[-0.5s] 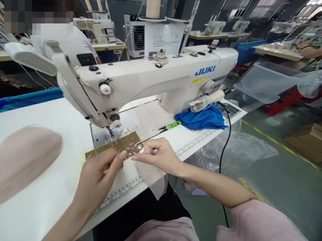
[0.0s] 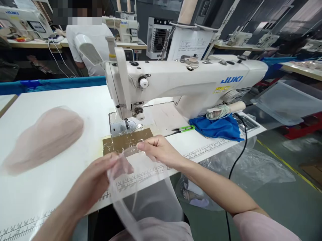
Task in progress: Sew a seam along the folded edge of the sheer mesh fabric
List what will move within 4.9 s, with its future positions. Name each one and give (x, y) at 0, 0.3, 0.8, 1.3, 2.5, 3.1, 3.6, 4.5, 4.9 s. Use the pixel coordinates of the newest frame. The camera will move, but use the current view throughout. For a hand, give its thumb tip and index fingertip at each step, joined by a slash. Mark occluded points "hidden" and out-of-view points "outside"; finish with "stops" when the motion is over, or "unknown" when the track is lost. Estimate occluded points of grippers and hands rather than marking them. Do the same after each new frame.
sheer pale pink mesh fabric piece: (132, 191) (134, 171) (133, 153) (128, 152) (129, 158) (136, 155) (136, 151) (136, 145) (136, 144)
left hand: (118, 153)/(121, 174) (130, 155)/(128, 154) (126, 135)/(124, 139) (121, 137)/(125, 139) (127, 144)/(126, 149) (127, 144)/(132, 140) (129, 143)/(129, 142) (129, 139)/(131, 129) (128, 139)/(130, 130)
right hand: (134, 146)/(157, 156) (121, 143)/(138, 153) (130, 134)/(131, 137) (128, 136)/(127, 135) (131, 141)/(133, 145) (133, 133)/(132, 135) (127, 136)/(123, 126) (135, 131)/(136, 129) (135, 130)/(135, 128)

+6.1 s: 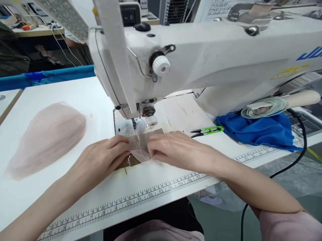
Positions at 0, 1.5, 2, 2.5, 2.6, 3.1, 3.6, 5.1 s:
sheer pale pink mesh fabric piece: (139, 145) (140, 144) (139, 138) (138, 133) stops
left hand: (127, 151)/(129, 151) (134, 156)/(142, 147) (131, 149)/(139, 141) (129, 139)/(136, 131) (128, 139)/(134, 132) (131, 134)/(134, 131) (131, 137)/(134, 142) (132, 145)/(135, 135)
right hand: (157, 152)/(159, 160) (152, 146)/(149, 151) (148, 140)/(146, 144) (145, 131)/(143, 134) (145, 131)/(142, 133) (140, 126)/(139, 128) (139, 133)/(143, 137) (144, 135)/(140, 135)

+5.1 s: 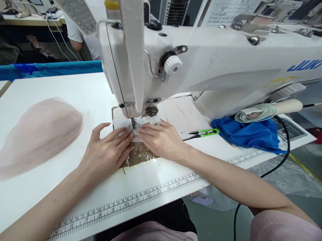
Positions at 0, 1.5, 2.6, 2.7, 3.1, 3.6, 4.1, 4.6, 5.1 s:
sheer pale pink mesh fabric piece: (135, 132) (135, 127) (139, 141) (139, 141) (140, 142) (139, 142) (140, 140) (139, 140) (138, 139)
left hand: (131, 145)/(135, 135) (131, 140)/(133, 127) (132, 142)/(137, 134) (133, 145)/(137, 133) (135, 148)/(136, 134) (135, 148)/(136, 133) (134, 149)/(136, 133) (129, 149)/(133, 145) (132, 152)/(136, 140)
right hand: (143, 135)/(139, 135) (143, 129)/(139, 130) (144, 133)/(142, 130) (143, 133)/(141, 128) (141, 134)/(139, 128) (141, 133)/(139, 126) (141, 135)/(139, 130) (138, 155)/(141, 141) (146, 141)/(144, 147)

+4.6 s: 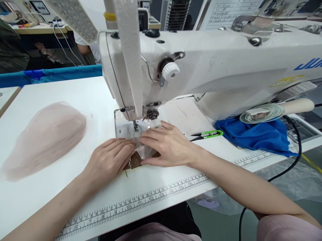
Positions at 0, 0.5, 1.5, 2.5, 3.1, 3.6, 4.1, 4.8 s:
sheer pale pink mesh fabric piece: (140, 143) (140, 141) (138, 136) (136, 131) (135, 128) (133, 130) (130, 151) (138, 154)
left hand: (131, 152)/(135, 148) (134, 154)/(138, 143) (132, 153)/(138, 141) (137, 153)/(134, 135) (136, 147)/(132, 129) (129, 140)/(123, 126) (130, 149)/(121, 142) (131, 148)/(130, 148)
right hand: (140, 158)/(143, 143) (147, 144)/(146, 150) (145, 141)/(141, 143) (140, 140)/(138, 136) (140, 138)/(138, 132) (147, 133)/(142, 133) (150, 150)/(146, 162) (137, 147)/(140, 149)

